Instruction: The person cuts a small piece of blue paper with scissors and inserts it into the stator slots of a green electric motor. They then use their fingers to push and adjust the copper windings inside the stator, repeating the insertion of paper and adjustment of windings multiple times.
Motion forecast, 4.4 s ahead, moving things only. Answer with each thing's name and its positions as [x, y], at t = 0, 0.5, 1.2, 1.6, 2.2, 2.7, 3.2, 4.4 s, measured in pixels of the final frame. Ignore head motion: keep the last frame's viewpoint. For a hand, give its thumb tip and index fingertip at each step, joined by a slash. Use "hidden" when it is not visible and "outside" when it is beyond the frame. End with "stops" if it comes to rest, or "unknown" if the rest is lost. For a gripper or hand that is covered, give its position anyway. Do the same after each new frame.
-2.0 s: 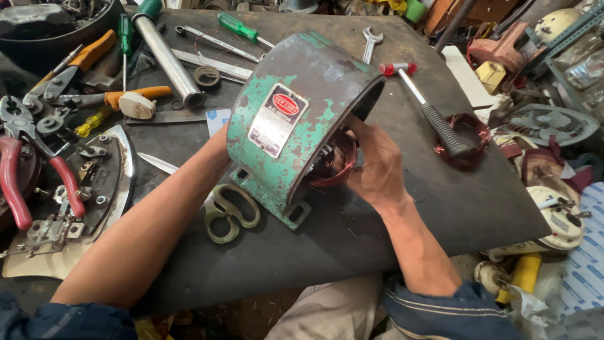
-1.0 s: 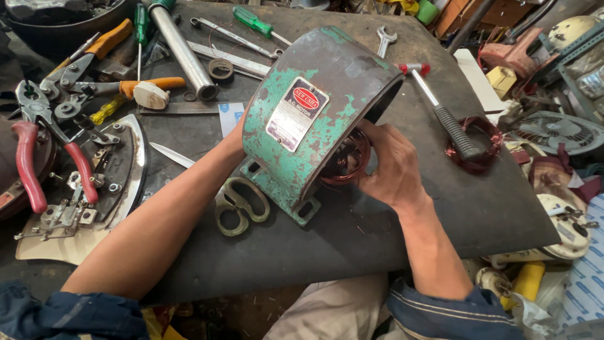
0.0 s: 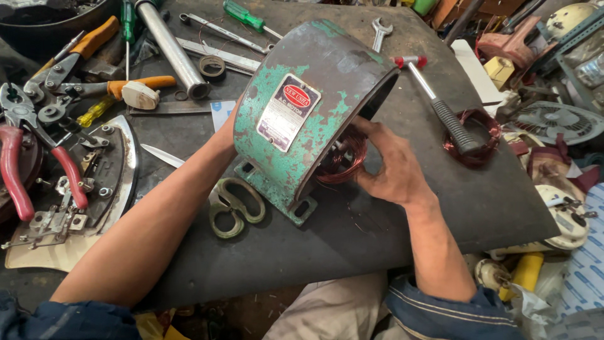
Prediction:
left hand: [274, 98]/[279, 80] [274, 97]/[282, 82] [275, 93]/[284, 80] [276, 93]/[286, 83] [278, 86]/[290, 77] [278, 83]/[290, 76] [276, 88]/[288, 83] [278, 85]/[292, 83]
right hand: [351, 165]/[352, 117] [340, 162]/[351, 122] [333, 136]/[350, 114] [330, 135]/[353, 103] [326, 132]/[352, 97] [332, 134]/[350, 106] [341, 139]/[358, 121] [332, 136]/[347, 114]

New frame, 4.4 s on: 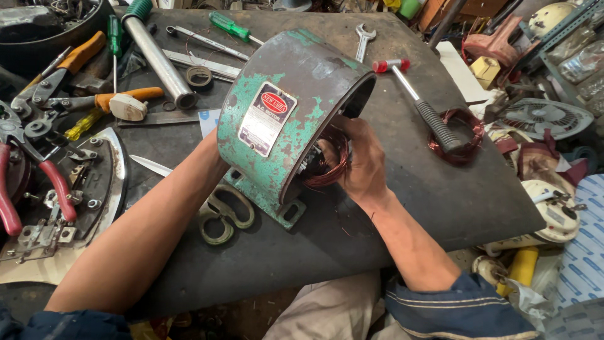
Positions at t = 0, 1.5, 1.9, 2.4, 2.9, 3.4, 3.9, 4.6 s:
copper wire winding: [327, 161] [321, 170] [318, 175] [322, 174] [328, 171] [329, 172] [331, 168] [327, 166]
left hand: [267, 92]/[281, 90] [267, 89]/[282, 86] [266, 91]/[283, 87] [273, 106]/[275, 97] [287, 112]/[286, 112] unknown
right hand: [320, 140]/[333, 118] [322, 148]/[317, 137] [328, 154]/[313, 133] [339, 159]/[329, 138] [348, 154]/[336, 141] [338, 156]/[336, 148] [334, 146]/[342, 130] [329, 142]/[336, 127]

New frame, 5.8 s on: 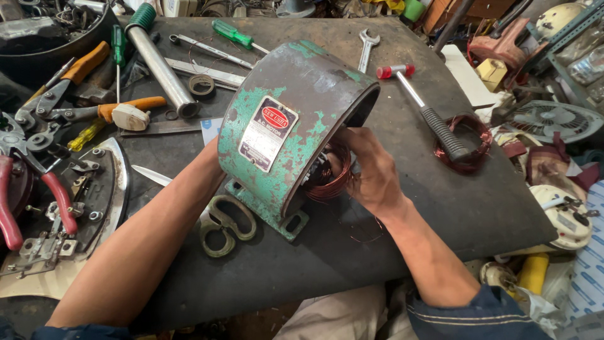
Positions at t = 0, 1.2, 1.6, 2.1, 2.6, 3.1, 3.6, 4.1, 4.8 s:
copper wire winding: [328, 174] [332, 174] [330, 174] [326, 182] [319, 187] [327, 182] [326, 182] [320, 173] [319, 167]
right hand: [328, 154]/[337, 129] [336, 153]/[357, 115] [330, 156]/[358, 121] [330, 160]/[323, 149] [341, 168]/[321, 146] [350, 167]/[335, 148] [351, 167]/[336, 152] [340, 167]/[329, 150] [342, 173]/[331, 151]

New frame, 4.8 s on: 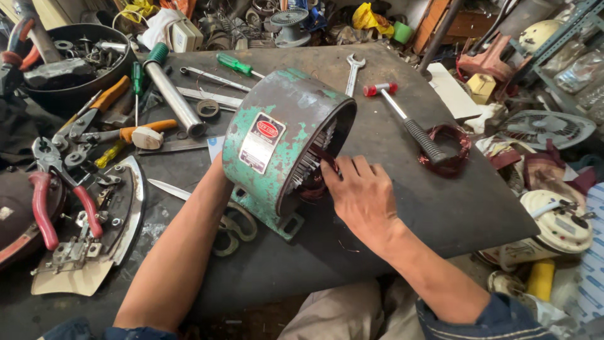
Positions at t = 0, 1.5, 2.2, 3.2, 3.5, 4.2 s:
left hand: [259, 109]/[271, 97] [277, 108]/[298, 91] [282, 106]/[303, 89] unknown
right hand: [337, 182]/[325, 163] [317, 156]/[325, 143] [337, 193]/[334, 138] [323, 158]/[341, 127] [323, 162]/[322, 146] [325, 170]/[307, 153]

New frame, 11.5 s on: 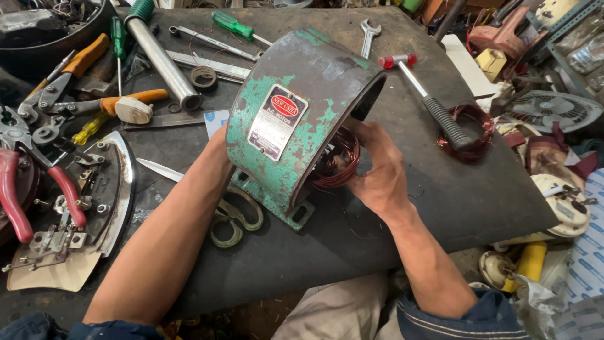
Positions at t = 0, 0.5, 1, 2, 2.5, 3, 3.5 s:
copper wire winding: [337, 161] [335, 162] [335, 161] [328, 175] [334, 176] [334, 170] [331, 166]
right hand: [333, 157]/[347, 122] [328, 163]/[345, 120] [330, 161]/[348, 120] [351, 168]/[330, 141] [345, 164]/[337, 144] [337, 147]/[341, 140] [337, 147]/[338, 137]

